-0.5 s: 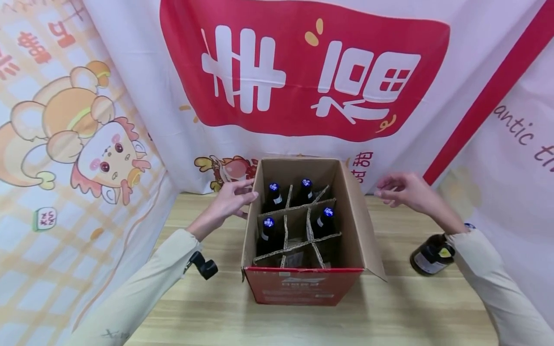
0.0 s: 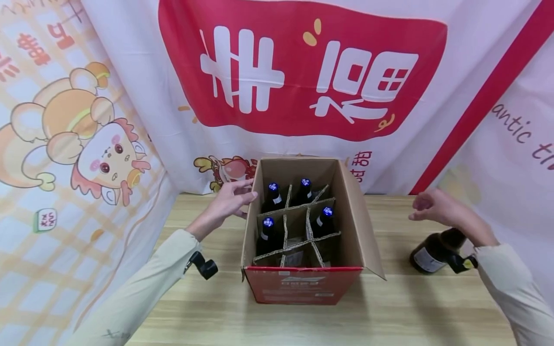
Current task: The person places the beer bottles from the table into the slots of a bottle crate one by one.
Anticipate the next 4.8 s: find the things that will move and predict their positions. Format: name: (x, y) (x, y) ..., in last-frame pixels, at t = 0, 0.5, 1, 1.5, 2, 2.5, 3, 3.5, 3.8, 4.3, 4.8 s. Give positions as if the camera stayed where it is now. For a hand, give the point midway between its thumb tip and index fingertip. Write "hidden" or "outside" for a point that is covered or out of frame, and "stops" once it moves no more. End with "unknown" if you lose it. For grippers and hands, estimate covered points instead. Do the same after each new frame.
brown beer bottle with blue cap: (437, 251) (418, 238) (402, 227) (387, 216) (383, 219) (385, 213) (391, 192) (401, 176) (377, 175) (332, 204) (303, 231)

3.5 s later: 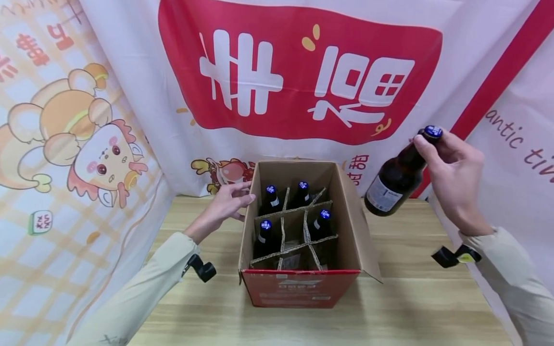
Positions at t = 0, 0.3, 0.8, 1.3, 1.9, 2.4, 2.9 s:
brown beer bottle with blue cap: (397, 179) (375, 178) (332, 205) (303, 232) (293, 244) (292, 253) (291, 260)
right hand: (411, 137) (393, 132) (335, 157) (295, 192) (282, 210) (279, 234) (280, 252)

